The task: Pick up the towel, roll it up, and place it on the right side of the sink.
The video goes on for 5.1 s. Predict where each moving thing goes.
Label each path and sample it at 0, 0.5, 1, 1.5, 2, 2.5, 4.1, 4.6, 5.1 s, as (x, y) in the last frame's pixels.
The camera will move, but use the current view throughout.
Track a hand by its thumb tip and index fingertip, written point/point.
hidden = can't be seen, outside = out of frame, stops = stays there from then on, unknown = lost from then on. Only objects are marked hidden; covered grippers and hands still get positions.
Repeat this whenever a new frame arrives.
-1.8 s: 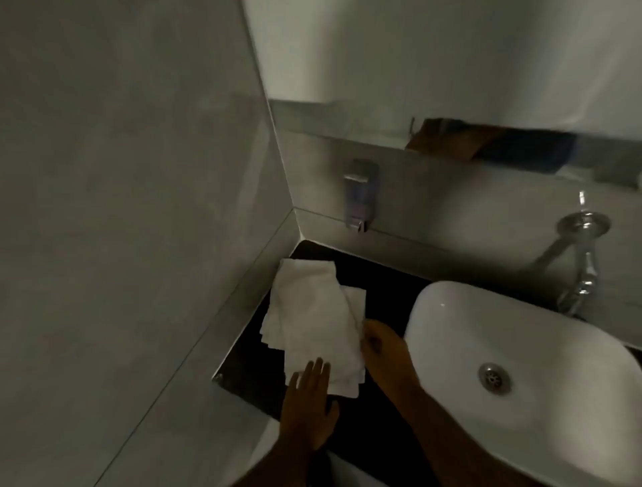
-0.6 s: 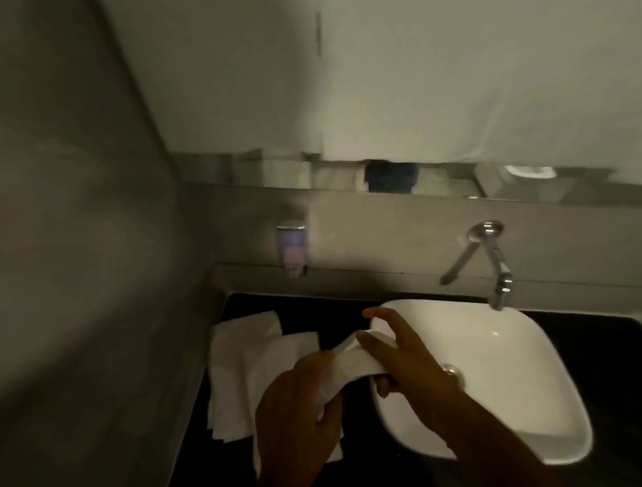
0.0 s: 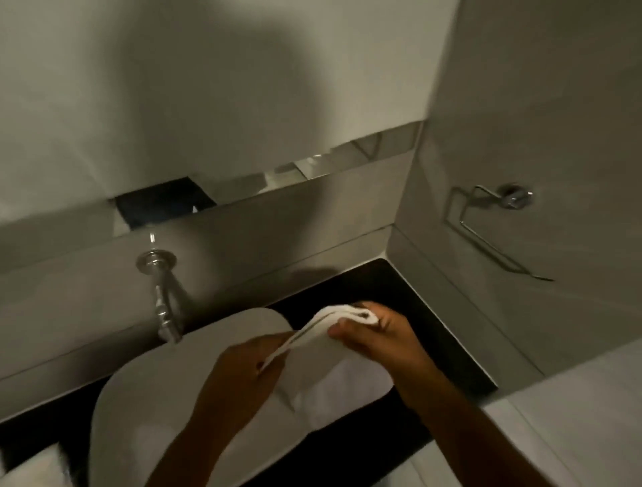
white hand towel: (329, 362) (378, 330) (377, 372) (376, 367) (371, 379) (380, 387) (364, 363) (392, 272) (392, 269)
left hand: (286, 353)/(303, 341) (361, 372)/(364, 367) (363, 415)/(367, 400) (373, 435)/(383, 412) (387, 433)/(377, 417) (377, 398)/(374, 387) (374, 389)/(370, 381) (352, 433)/(344, 437) (355, 417)/(352, 434)
right hand: (337, 330)/(339, 315) (420, 366)/(418, 360) (411, 398)/(414, 387) (417, 425)/(409, 403) (402, 396)/(404, 395) (399, 395)/(396, 381) (385, 399)/(382, 364) (399, 295)/(399, 275) (394, 299)/(397, 276)

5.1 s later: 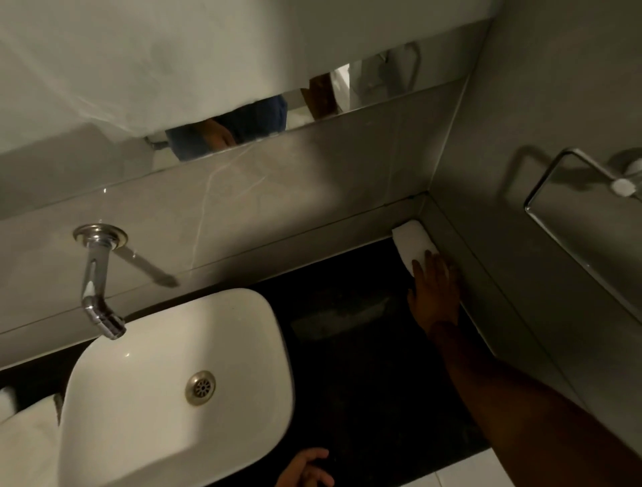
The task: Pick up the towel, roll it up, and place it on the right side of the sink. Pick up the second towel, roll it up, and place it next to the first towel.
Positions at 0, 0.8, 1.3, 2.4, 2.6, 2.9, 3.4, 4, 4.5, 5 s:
white hand towel: (28, 447) (28, 447) (54, 471) outside (84, 448) (280, 316) (375, 386) (380, 380) (373, 378) (368, 370)
left hand: (331, 442)/(327, 455) outside outside outside outside (124, 370)/(133, 350) (364, 461)/(367, 455) (360, 443)/(354, 437) (353, 413)/(353, 415) (361, 445)/(378, 423)
right hand: (413, 292)/(421, 263) (73, 481)/(45, 460) outside outside outside (248, 344)/(246, 319) (414, 447)/(414, 438) (431, 444)/(420, 438) (413, 429)/(427, 446) (409, 411)/(421, 417)

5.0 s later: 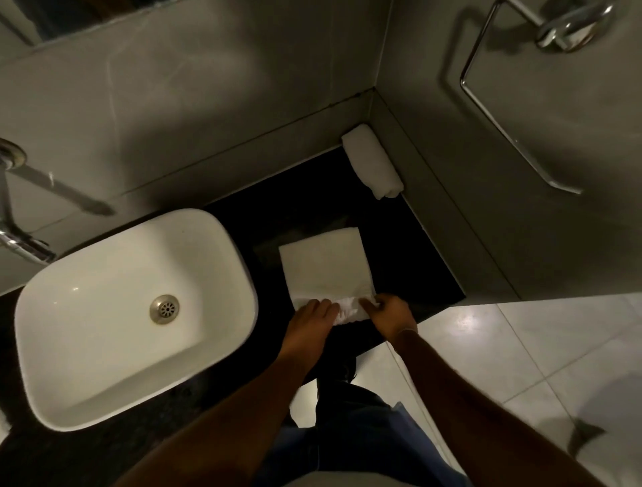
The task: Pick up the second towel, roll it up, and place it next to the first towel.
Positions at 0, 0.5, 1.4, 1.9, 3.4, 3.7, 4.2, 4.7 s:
white hand towel: (327, 275) (314, 280) (322, 290) (329, 308) (327, 195) (336, 167) (343, 170) (350, 164)
left hand: (322, 331)/(335, 312) (320, 308)/(323, 300) (316, 312)/(315, 296) (323, 306)/(318, 290) (309, 312)/(311, 298) (287, 332)/(291, 320) (287, 340)/(296, 325) (296, 349)/(306, 335)
right hand: (361, 299)/(372, 303) (354, 311)/(341, 297) (339, 317)/(330, 299) (340, 303)/(342, 285) (334, 222)/(346, 199) (344, 191)/(359, 179) (336, 211)/(325, 190) (337, 199)/(327, 165)

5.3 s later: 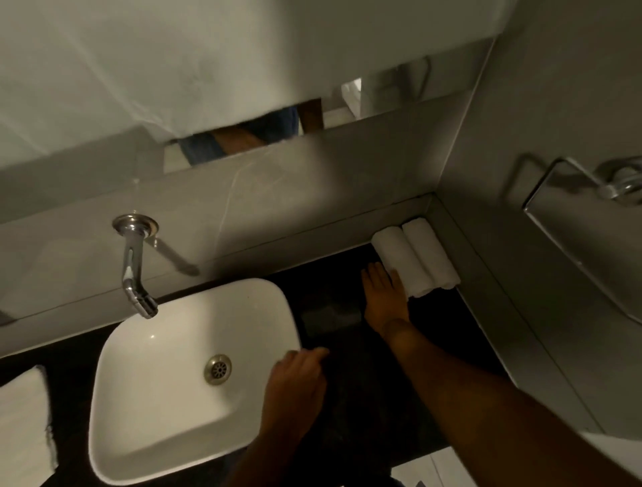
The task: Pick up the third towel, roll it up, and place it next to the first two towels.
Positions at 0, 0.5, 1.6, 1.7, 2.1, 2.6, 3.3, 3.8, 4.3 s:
white hand towel: (25, 430) (25, 430) (36, 431) (25, 453) (52, 478) (66, 475) (62, 468) (59, 459) (68, 486)
left hand: (319, 377)/(326, 356) (178, 390)/(157, 359) outside outside outside outside outside outside outside
right hand: (368, 310)/(368, 274) (243, 343)/(221, 316) outside/(8, 483) outside outside outside outside outside/(47, 473) outside

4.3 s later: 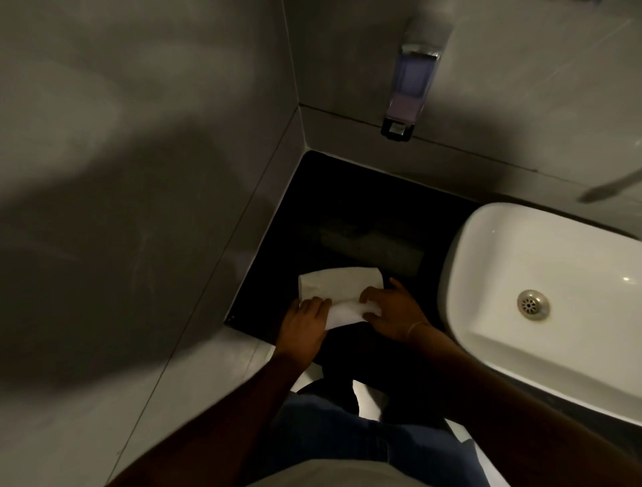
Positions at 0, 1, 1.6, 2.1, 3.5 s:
white hand towel: (341, 297) (343, 301) (372, 327) outside outside
left hand: (325, 332)/(325, 301) (340, 316)/(337, 323) (382, 328)/(377, 322) (622, 361)/(582, 337) outside
right hand: (367, 313)/(362, 301) (360, 297)/(362, 293) (388, 327)/(387, 323) (575, 382)/(613, 347) outside

